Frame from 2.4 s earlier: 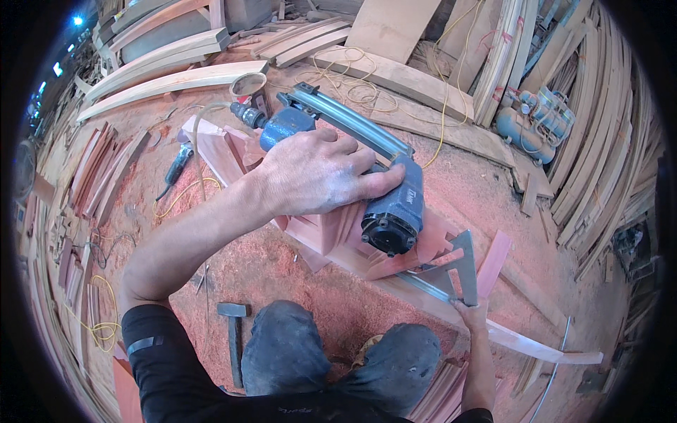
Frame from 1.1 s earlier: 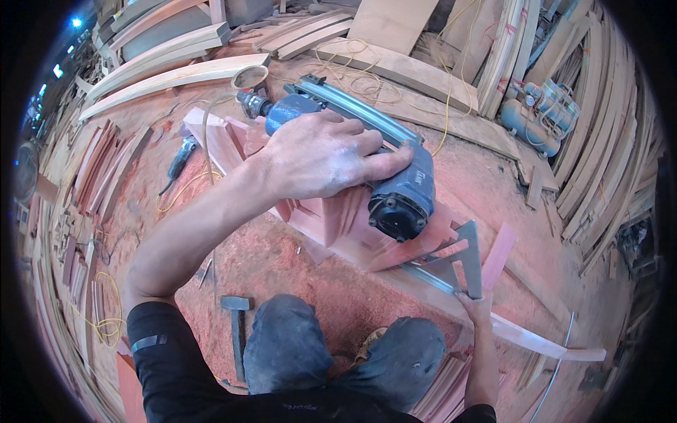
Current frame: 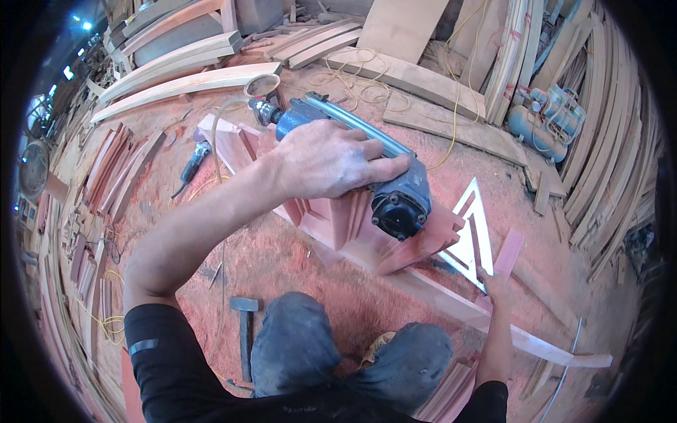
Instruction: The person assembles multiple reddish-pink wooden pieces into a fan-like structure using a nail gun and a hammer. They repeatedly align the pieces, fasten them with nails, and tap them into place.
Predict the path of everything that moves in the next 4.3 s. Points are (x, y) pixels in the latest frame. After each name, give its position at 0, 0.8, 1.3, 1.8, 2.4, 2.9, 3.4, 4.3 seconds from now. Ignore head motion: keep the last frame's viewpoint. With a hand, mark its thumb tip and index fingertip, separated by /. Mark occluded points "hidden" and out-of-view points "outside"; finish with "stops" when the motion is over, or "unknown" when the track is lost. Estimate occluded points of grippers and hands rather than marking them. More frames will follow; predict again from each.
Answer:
blue pneumatic nail gun: (365, 153) (365, 155) (367, 130) (404, 106) (417, 167) (408, 168) (401, 169) (341, 158)
fan-like reddish wooden assembly: (344, 225) (345, 223) (344, 200) (342, 202) (338, 225) (329, 226) (329, 229) (318, 263)
left hand: (372, 173)/(403, 159) (376, 177)/(401, 161) (350, 139)/(382, 108) (370, 113)/(378, 89) (423, 168)/(420, 168) (428, 172)/(408, 174) (425, 174)/(406, 178) (365, 162)/(350, 165)
right hand: (479, 270)/(482, 276) (425, 242)/(431, 203) (413, 273)/(431, 237) (391, 252)/(423, 232) (382, 274)/(417, 272) (376, 273)/(406, 270) (377, 276)/(407, 274) (365, 320)/(395, 322)

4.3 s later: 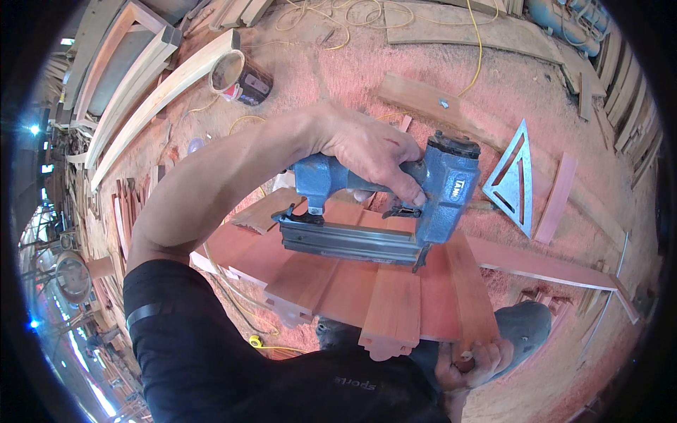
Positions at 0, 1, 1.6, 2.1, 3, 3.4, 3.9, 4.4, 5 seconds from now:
blue pneumatic nail gun: (386, 201) (398, 240) (388, 219) (390, 196) (308, 154) (211, 302) (302, 277) (316, 287) (316, 287)
fan-like reddish wooden assembly: (391, 296) (379, 318) (381, 305) (383, 293) (391, 289) (403, 267) (426, 268) (498, 275) (450, 230)
left hand: (423, 209)/(399, 197) (436, 252)/(404, 236) (427, 221)/(400, 209) (424, 194)/(401, 184) (270, 185)/(285, 128) (214, 310)/(205, 298) (312, 279)/(299, 265) (359, 321)/(336, 289) (504, 215)/(473, 172)
right hand: (446, 339)/(472, 347) (432, 348)/(457, 358) (434, 347)/(457, 358) (429, 352)/(451, 364) (445, 329)/(477, 321) (481, 299)/(505, 271) (509, 287)/(505, 245) (537, 261)/(482, 245) (467, 210)/(453, 209)

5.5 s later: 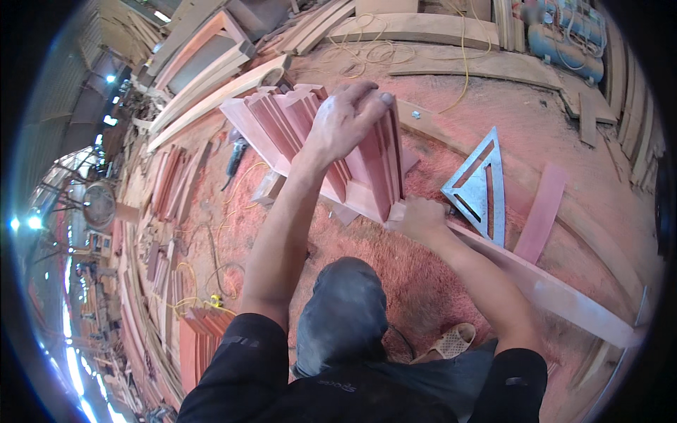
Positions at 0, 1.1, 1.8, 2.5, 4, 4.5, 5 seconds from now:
fan-like reddish wooden assembly: (354, 169) (303, 157) (300, 157) (302, 158) (311, 186) (346, 190) (355, 212)
left hand: (387, 96)/(369, 87) (376, 146)/(353, 112) (362, 146)/(341, 112) (367, 145)/(342, 109) (393, 159)/(371, 119) (440, 146)/(423, 137) (372, 145)/(361, 129)
right hand: (385, 226)/(404, 212) (400, 222)/(414, 210) (403, 223)/(413, 214) (403, 221)/(413, 210) (403, 261)/(426, 251) (410, 257)/(431, 259) (418, 264)/(436, 270)

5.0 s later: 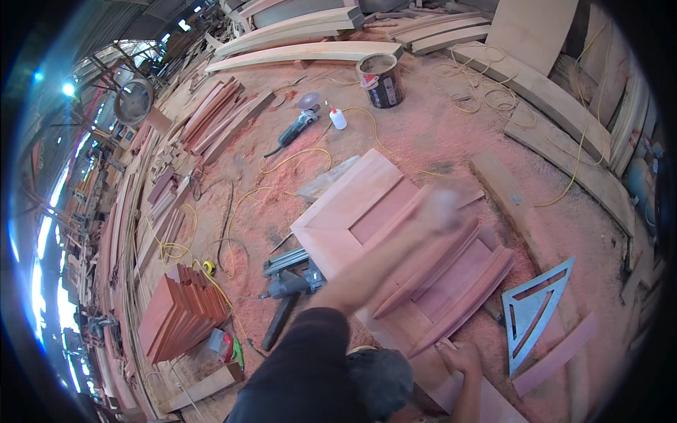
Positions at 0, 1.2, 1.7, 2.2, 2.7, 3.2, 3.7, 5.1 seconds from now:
fan-like reddish wooden assembly: (407, 270) (409, 253) (407, 251) (417, 259) (414, 255) (416, 253) (414, 245) (420, 248)
square-headed hammer: (280, 317) (280, 317) (280, 317) (280, 317) (280, 317) (286, 298) hidden (281, 316)
left hand: (466, 212)/(462, 186) (321, 158)/(319, 159) (321, 178)/(320, 181) (323, 167)/(315, 158) (293, 323)/(281, 308) (289, 310)/(281, 297) (297, 308)/(286, 290) (293, 290)/(289, 271)
right hand: (438, 346)/(448, 355) (419, 328)/(429, 340) (436, 344)/(445, 350) (442, 322)/(447, 337) (420, 319)/(439, 328) (421, 315)/(440, 325) (431, 317)/(441, 323) (430, 315)/(445, 323)

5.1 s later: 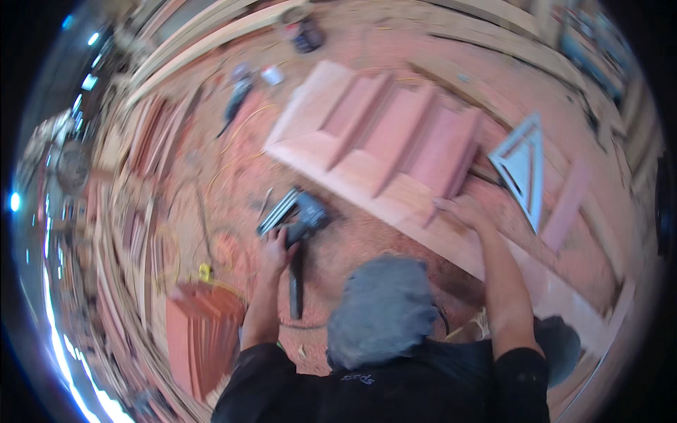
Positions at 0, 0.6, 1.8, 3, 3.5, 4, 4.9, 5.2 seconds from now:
blue pneumatic nail gun: (296, 217) (268, 206) stops
square-headed hammer: (296, 277) (289, 230) (407, 219) hidden hidden hidden (330, 285) (330, 285)
left hand: (296, 245)/(285, 228) (290, 267)/(279, 259) (392, 242)/(383, 215) (333, 300)/(326, 291) (335, 295)/(330, 291) (353, 259)/(347, 258) (376, 198)/(379, 203) (367, 199)/(373, 204)
right hand: (435, 202)/(451, 211) (424, 197)/(439, 202) (425, 200)/(439, 208) (453, 169)/(448, 192) (434, 193)/(444, 203) (431, 200)/(440, 204) (441, 204)/(449, 210) (436, 198)/(448, 212)

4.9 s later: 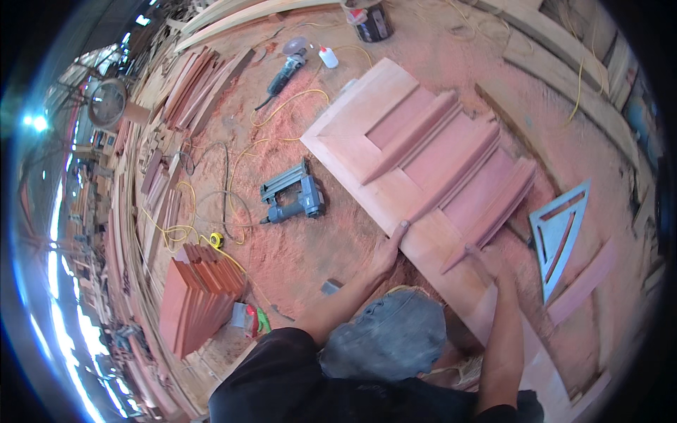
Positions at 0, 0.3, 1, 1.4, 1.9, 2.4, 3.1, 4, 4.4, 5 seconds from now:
fan-like reddish wooden assembly: (439, 180) (430, 185) (433, 163) (445, 158) (442, 152) (425, 172) (412, 146) (460, 227) (484, 246) (468, 236)
left hand: (403, 222)/(405, 224) (394, 220)/(399, 223) (404, 208)/(398, 214) (413, 203)/(414, 205) (403, 186)/(425, 182) (401, 214)/(388, 206) (524, 286)/(564, 226) (464, 301)/(537, 214) (452, 284)/(488, 203) (428, 272)/(464, 194)
right hand: (466, 246)/(472, 251) (463, 239)/(470, 252) (505, 191)/(505, 190) (534, 194)/(536, 189) (505, 247)/(557, 227) (468, 284)/(487, 241) (469, 290)/(478, 272) (471, 299)/(482, 286) (529, 301)/(539, 287) (571, 277)/(571, 276)

